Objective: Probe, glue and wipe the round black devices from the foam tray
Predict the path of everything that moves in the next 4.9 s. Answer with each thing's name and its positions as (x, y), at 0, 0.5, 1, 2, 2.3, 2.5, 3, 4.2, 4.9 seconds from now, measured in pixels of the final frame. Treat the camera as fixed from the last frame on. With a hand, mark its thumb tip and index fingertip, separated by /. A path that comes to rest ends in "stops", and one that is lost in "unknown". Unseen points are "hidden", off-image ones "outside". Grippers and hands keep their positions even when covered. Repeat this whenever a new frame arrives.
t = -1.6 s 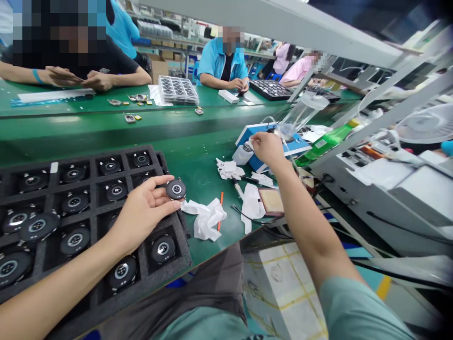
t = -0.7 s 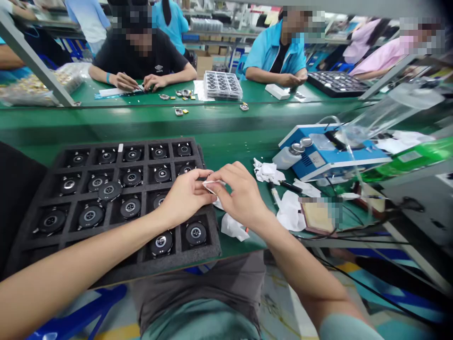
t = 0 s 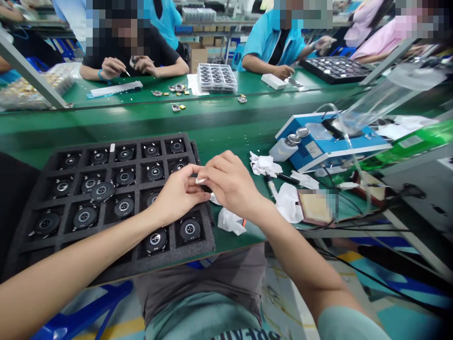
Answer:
small folded white wipe: (200, 180) (215, 176) (234, 177) (220, 192) (234, 174) (234, 185) (212, 180) (210, 174) (207, 188)
right hand: (209, 176)/(205, 182) (212, 172)/(209, 178) (236, 176)/(232, 180) (218, 181)/(216, 187) (234, 169)/(232, 174) (234, 183)/(233, 188) (212, 178)/(211, 183) (212, 173)/(211, 178) (215, 184)/(212, 188)

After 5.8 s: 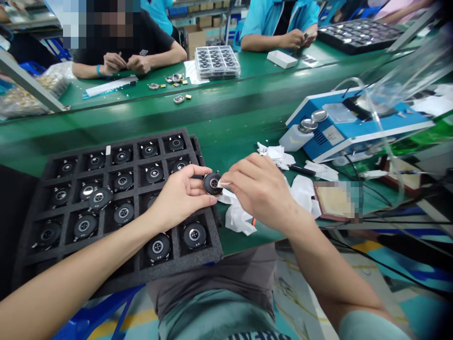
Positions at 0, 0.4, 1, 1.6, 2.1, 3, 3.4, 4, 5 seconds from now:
round black watch case: (213, 183) (214, 184) (210, 181) (211, 183) (212, 183) (211, 182) (201, 170) (201, 173) (76, 195)
small folded white wipe: (224, 183) (223, 186) (213, 183) (218, 184) (249, 173) (228, 178) (268, 172) (250, 171) (239, 178)
left hand: (220, 203)/(211, 175) (219, 202)/(212, 176) (218, 202)/(212, 176) (218, 203)/(210, 181) (219, 202)/(208, 176) (220, 202)/(210, 175) (213, 187)/(201, 161) (211, 190)/(200, 162) (93, 251)/(75, 188)
right hand: (225, 182)/(219, 187) (221, 184)/(219, 189) (212, 187)/(211, 190) (214, 187)/(213, 191) (245, 169)/(246, 173) (232, 178)/(233, 182) (272, 165)/(267, 171) (250, 166)/(250, 165) (245, 213)/(245, 204)

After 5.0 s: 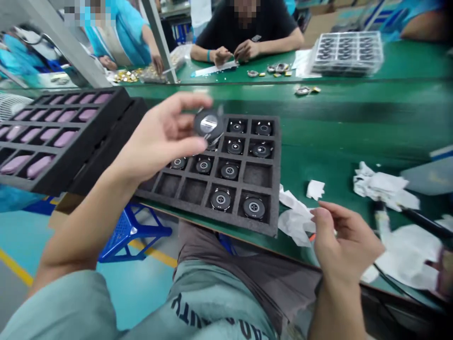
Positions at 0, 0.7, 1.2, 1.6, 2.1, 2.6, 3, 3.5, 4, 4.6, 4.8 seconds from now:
round black watch case: (209, 124) (191, 187) (191, 187) (191, 187) hidden hidden hidden hidden hidden hidden hidden
round black watch case: (191, 144) (191, 144) (194, 139) (238, 146) (321, 157) (319, 156) (323, 157) (323, 161) (325, 166) (316, 171) (315, 176)
crumpled white wipe with black stains: (388, 189) (388, 189) (388, 189) (388, 189) (382, 168) (402, 168) (346, 173) (352, 168) (358, 164) (329, 165) (324, 165)
left hand: (218, 157)/(217, 116) (189, 165)/(186, 138) (200, 148)/(200, 133) unknown
right hand: (319, 209)/(319, 204) (323, 219)/(323, 215) (397, 241)/(385, 236) (443, 217)/(440, 209) (388, 170)/(383, 170) (451, 159)/(430, 168) (391, 165)/(372, 166) (381, 165)/(376, 162) (368, 177)/(378, 166) (342, 176)/(342, 171) (339, 173)/(337, 173)

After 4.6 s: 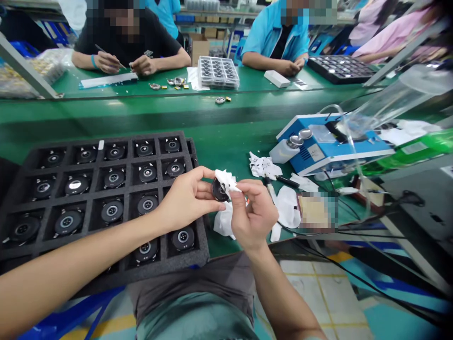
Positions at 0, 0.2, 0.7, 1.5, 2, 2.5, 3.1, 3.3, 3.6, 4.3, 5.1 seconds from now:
round black watch case: (220, 190) (221, 194) (224, 192) (227, 192) (221, 184) (220, 181) (221, 176) (220, 175) (223, 174) (221, 174) (216, 190)
small folded white wipe: (231, 182) (231, 182) (231, 182) (231, 182) (231, 182) (231, 182) (231, 182) (231, 182) (233, 177) (244, 177) (212, 179)
crumpled white wipe with black stains: (226, 181) (224, 182) (234, 193) (247, 180) (233, 189) (294, 145) (270, 164) stops
left hand: (230, 212)/(220, 183) (228, 213)/(221, 186) (231, 211)/(226, 186) (233, 214)/(226, 184) (232, 207)/(218, 178) (230, 201)/(218, 172) (229, 193)/(218, 167) (229, 194)/(217, 166) (232, 197)/(219, 165) (234, 197)/(220, 165) (224, 209)/(223, 184)
right hand: (235, 191)/(233, 189) (233, 189)/(232, 189) (242, 190)/(240, 189) (257, 180)/(253, 177) (239, 184)/(235, 182) (301, 142)/(298, 140) (310, 166)/(303, 166) (280, 202)/(274, 202) (244, 182)/(243, 181) (249, 176)/(249, 173) (218, 182)/(213, 185)

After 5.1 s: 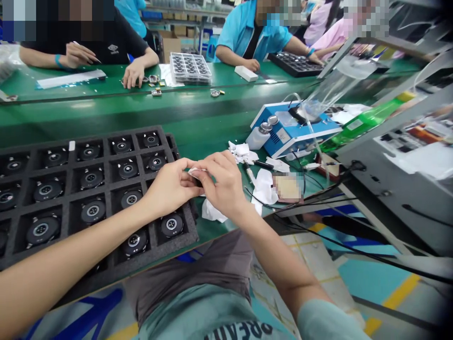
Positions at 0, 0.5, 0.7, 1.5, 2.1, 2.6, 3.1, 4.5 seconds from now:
small folded white wipe: (195, 171) (201, 171) (204, 172) (201, 183) (198, 171) (263, 125) (233, 162) (201, 175)
left hand: (207, 194)/(204, 172) (209, 194)/(205, 172) (209, 196)/(207, 174) (210, 193)/(205, 172) (207, 189)/(199, 171) (208, 182)/(197, 161) (208, 186)/(200, 163) (208, 188)/(196, 166)
right hand: (198, 169)/(195, 174) (204, 170)/(201, 174) (202, 170)/(200, 172) (203, 182)/(202, 187) (201, 171)/(200, 178) (269, 122)/(267, 122) (237, 149)/(236, 153) (205, 173)/(202, 178)

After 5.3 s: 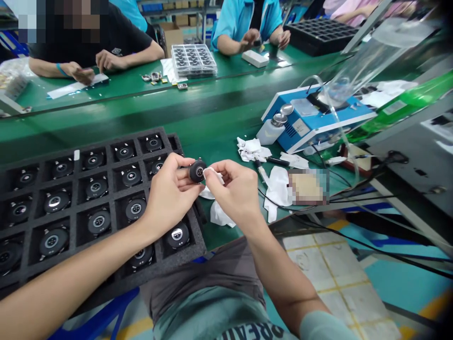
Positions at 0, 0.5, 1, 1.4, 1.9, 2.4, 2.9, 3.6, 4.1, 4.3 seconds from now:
round black watch case: (198, 171) (202, 177) (202, 176) (202, 174) (204, 178) stops
small folded white wipe: (211, 173) (211, 170) (218, 179) (233, 171) (209, 167) (208, 171) (239, 170) (256, 177) (200, 186) (203, 165)
left hand: (209, 189)/(194, 170) (210, 194)/(198, 173) (210, 194)/(198, 169) (210, 191)/(198, 167) (210, 195)/(201, 170) (212, 198)/(205, 175) (211, 196)/(204, 171) stops
right hand: (209, 172)/(206, 175) (211, 170)/(208, 173) (221, 177)/(218, 182) (234, 171)/(232, 174) (210, 165)/(209, 171) (210, 169)/(208, 175) (239, 171)/(237, 174) (254, 177)/(253, 179) (202, 182)/(199, 186) (208, 164)/(205, 168)

